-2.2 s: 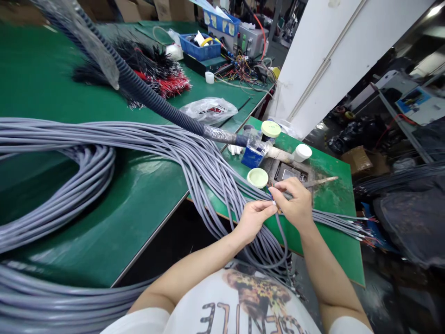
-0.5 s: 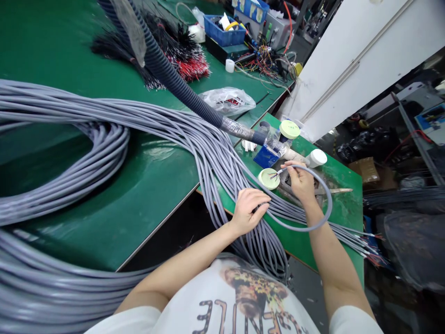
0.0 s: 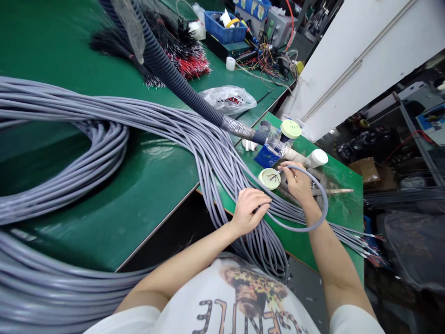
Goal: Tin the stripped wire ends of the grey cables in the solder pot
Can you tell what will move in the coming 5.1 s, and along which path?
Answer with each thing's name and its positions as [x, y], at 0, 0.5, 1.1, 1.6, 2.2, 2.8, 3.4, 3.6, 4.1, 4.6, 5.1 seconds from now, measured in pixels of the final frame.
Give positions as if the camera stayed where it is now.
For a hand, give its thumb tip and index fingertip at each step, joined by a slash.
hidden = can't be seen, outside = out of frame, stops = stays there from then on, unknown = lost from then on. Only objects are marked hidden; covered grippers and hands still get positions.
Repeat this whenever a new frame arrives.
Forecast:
grey multi-core cable: [318, 183] [344, 190] [339, 190] [341, 191] [359, 209] [323, 256] [289, 259] [289, 261] [290, 261] [289, 260] [290, 255]
left hand: [267, 207]/[272, 202] [267, 207]/[272, 202] [267, 207]/[272, 204] [268, 207]/[273, 203] [268, 206]/[272, 204] [281, 218]/[284, 226] [291, 238]/[288, 248] [294, 242]/[285, 256] [296, 246]/[292, 255] [294, 244]/[291, 253] [295, 242]/[299, 241]
right hand: [285, 168]/[280, 166] [324, 176]/[318, 173] [322, 178]/[318, 174] [324, 178]/[319, 175] [341, 196]/[335, 192] [305, 235]/[303, 229] [290, 276]/[290, 265] [285, 270]/[287, 271] [286, 268]/[288, 272] [285, 266]/[287, 271] [285, 260]/[288, 267]

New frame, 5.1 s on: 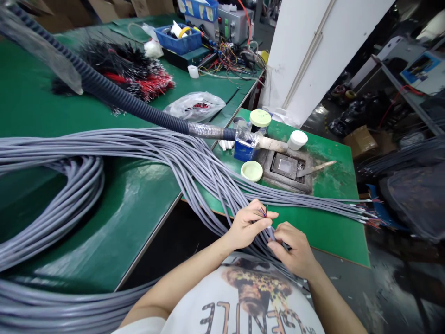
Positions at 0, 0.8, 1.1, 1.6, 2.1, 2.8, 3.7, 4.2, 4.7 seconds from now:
grey multi-core cable: hidden hidden [298, 209] [312, 239] [280, 232] [287, 233] [277, 223] [304, 239] [304, 243]
left hand: [271, 222]/[277, 221] [292, 206]/[290, 202] [293, 213]/[290, 211] [281, 236]/[283, 230] [277, 214]/[276, 214] [273, 199]/[274, 201] [267, 201]/[265, 201] [284, 217]/[283, 214] [274, 207]/[271, 205]

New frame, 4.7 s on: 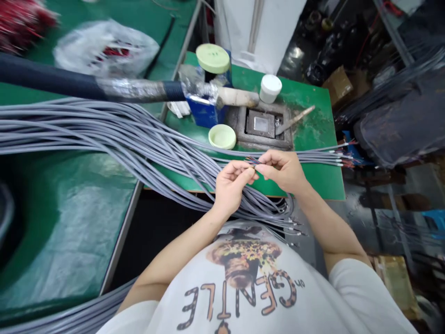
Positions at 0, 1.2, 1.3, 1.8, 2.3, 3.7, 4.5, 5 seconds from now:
grey multi-core cable: [289, 198] [279, 172] [284, 165] [296, 155] [293, 156] [293, 154] [267, 172] [246, 168]
left hand: [252, 169]/[250, 167] [242, 179]/[244, 175] [241, 179]/[244, 175] [241, 178]/[244, 175] [242, 179]/[244, 175] [242, 179]/[244, 175] [235, 157]/[233, 146] [201, 150]/[212, 145]
right hand: [257, 166]/[260, 169] [227, 129]/[229, 132] [235, 123]/[239, 126] [271, 119]/[273, 123] [255, 117]/[260, 122] [268, 119]/[270, 123] [232, 137]/[240, 143] [237, 152]/[234, 137]

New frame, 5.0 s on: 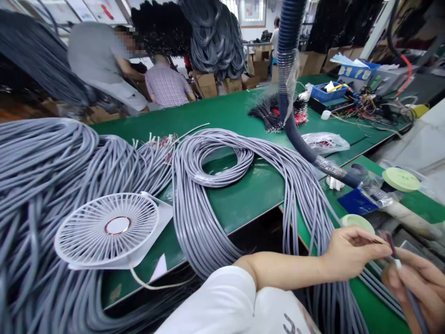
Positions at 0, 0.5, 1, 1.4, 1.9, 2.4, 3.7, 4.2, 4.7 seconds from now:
grey multi-core cable: [413, 302] [408, 326] outside [391, 327] [377, 307] [384, 300] outside outside outside
left hand: [397, 257]/[386, 251] [397, 272]/[409, 275] [420, 310]/[414, 331] [407, 313]/[404, 316] [383, 283]/[389, 293] [386, 269]/[391, 276] [359, 269]/[367, 268] stops
right hand: [399, 272]/[396, 255] [405, 284]/[419, 267] [419, 296]/[404, 287] [409, 284]/[408, 287] [400, 276]/[397, 266] [382, 304]/[376, 286] [388, 222]/[379, 221] outside outside

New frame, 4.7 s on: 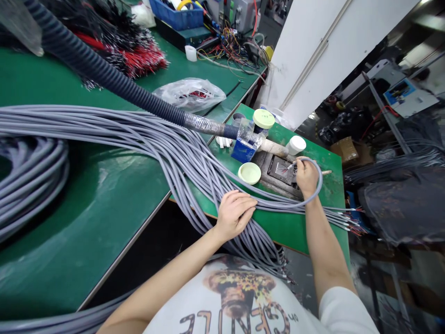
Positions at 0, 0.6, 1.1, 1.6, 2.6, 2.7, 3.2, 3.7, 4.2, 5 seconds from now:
grey multi-core cable: [318, 170] [297, 227] [256, 259] [257, 251] [257, 245] [257, 244] [274, 254] hidden hidden hidden
grey multi-core cable: hidden hidden hidden hidden hidden hidden hidden [292, 213] [314, 238] [300, 253]
left hand: [252, 210]/[257, 205] [256, 213]/[261, 213] [259, 225]/[261, 235] [259, 231]/[265, 240] [259, 226]/[269, 222] [259, 225]/[269, 219] [276, 224]/[284, 219] [282, 218]/[281, 213] [288, 235]/[287, 233] [299, 240]/[300, 240]
right hand: [299, 161]/[295, 161] [285, 206]/[279, 199] [261, 263]/[246, 262] [266, 264]/[251, 264] [264, 260]/[250, 260] [264, 260]/[251, 260] [280, 264]/[265, 261] [323, 300]/[315, 282] [306, 247]/[293, 239] [296, 259]/[286, 261]

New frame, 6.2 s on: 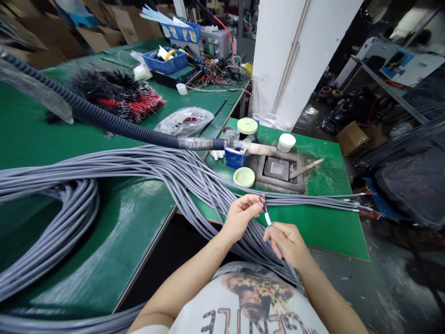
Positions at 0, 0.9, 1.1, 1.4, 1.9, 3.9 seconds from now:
grey multi-core cable: [277, 241] [267, 230] [263, 230] [264, 227] [280, 247] [284, 210]
left hand: [262, 205]/[262, 203] [260, 206]/[261, 203] [259, 206]/[258, 203] [260, 210]/[261, 208] [261, 229]/[269, 227] unknown
right hand: [270, 228]/[265, 243] [262, 228]/[269, 243] [259, 230]/[267, 242] [259, 226]/[264, 241] [268, 218]/[260, 227] [245, 172]/[246, 174]

